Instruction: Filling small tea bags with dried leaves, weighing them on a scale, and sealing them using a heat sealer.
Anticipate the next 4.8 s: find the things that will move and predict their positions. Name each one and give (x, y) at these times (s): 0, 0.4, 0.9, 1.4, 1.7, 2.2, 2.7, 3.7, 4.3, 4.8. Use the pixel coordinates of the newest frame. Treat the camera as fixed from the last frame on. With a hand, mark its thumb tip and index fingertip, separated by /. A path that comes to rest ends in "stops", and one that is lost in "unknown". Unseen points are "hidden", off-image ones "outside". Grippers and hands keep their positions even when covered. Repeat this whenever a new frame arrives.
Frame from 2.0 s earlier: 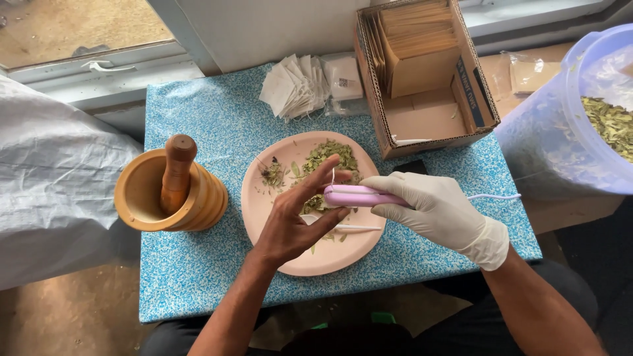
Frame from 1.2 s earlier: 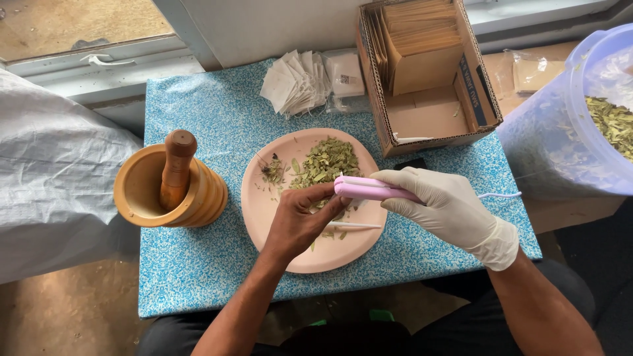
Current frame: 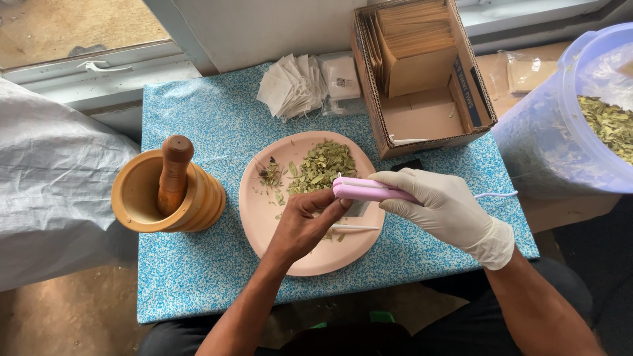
pink heat sealer: (381, 190) (382, 192) (385, 192) (385, 192) (387, 192) (388, 193) (390, 194) (397, 196) (471, 185) (476, 188)
filled white tea bag: (355, 206) (356, 209) (358, 210) (359, 211) (360, 211) (361, 211) (362, 212) (365, 213) (355, 196) (348, 193)
left hand: (349, 200)/(358, 204) (351, 200)/(357, 210) (353, 203)/(356, 218) (353, 201)/(359, 213) (352, 203)/(361, 212) (352, 202)/(365, 201) (355, 204)/(367, 199) (357, 204)/(370, 200) (347, 199)/(359, 201) (339, 195)/(352, 193)
right hand: (382, 200)/(372, 178) (382, 202)/(374, 178) (386, 202)/(377, 180) (387, 200)/(378, 179) (388, 202)/(378, 179) (389, 202)/(379, 179) (391, 203)/(381, 180) (397, 209)/(388, 180) (459, 199)/(467, 165) (462, 201)/(484, 179)

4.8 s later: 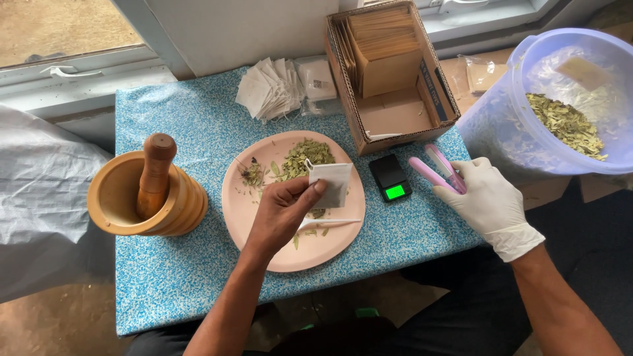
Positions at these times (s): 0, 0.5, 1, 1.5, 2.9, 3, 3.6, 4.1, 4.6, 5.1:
pink heat sealer: (447, 178) (444, 177) (445, 177) (426, 181) stops
filled white tea bag: (330, 186) (328, 184) (329, 183) (344, 192) (376, 127) (377, 127) (384, 131) stops
left hand: (323, 187)/(335, 186) (322, 186)/(332, 180) (321, 186)/(333, 186) (335, 196)/(346, 195) (286, 176)/(291, 155) (286, 176)/(291, 155) (277, 174)/(283, 155) (271, 191)/(272, 195) (266, 194)/(268, 192) (264, 194)/(268, 185)
right hand: (435, 190)/(453, 169) (431, 189)/(453, 175) (432, 191)/(453, 157) (364, 198)/(352, 149) (385, 121)/(379, 119) (385, 123)/(377, 123) (397, 91)/(391, 83) (335, 159)/(333, 157) (264, 113)/(238, 91) (269, 107)/(240, 92)

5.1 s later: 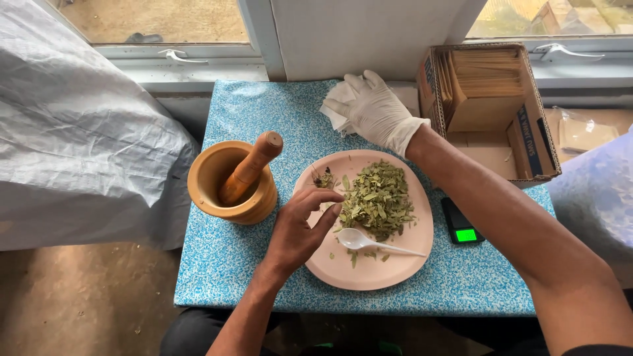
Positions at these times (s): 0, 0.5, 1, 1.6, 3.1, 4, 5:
empty white tea bag: hidden (342, 102) (346, 103) (357, 92) (365, 217) (367, 220) (365, 225)
left hand: (339, 205)/(345, 198) (337, 202)/(344, 196) (337, 203)/(344, 197) (337, 206)/(341, 198) (360, 222)/(362, 213) (365, 230)/(374, 216) (367, 232)/(377, 202)
right hand: (349, 120)/(326, 102) (350, 120)/(326, 104) (352, 118)/(352, 113) (353, 81)/(350, 85) (378, 216)/(376, 194) (374, 226)/(368, 222) (369, 226)/(363, 222)

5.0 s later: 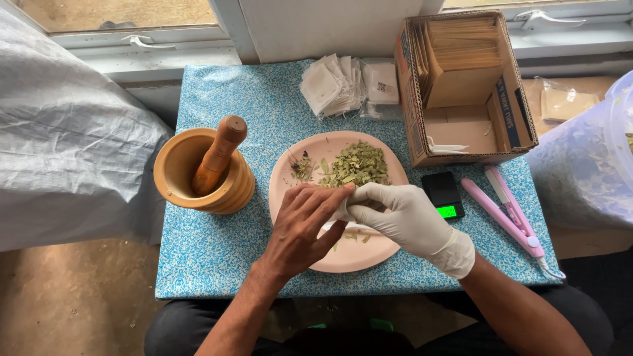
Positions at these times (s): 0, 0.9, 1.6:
empty white tea bag: (342, 210) (309, 193) (310, 192)
left hand: (345, 216)/(352, 185) (318, 200)/(310, 162) (321, 201)/(311, 164)
right hand: (347, 210)/(341, 206) (381, 220)/(381, 216) (350, 228)/(368, 217)

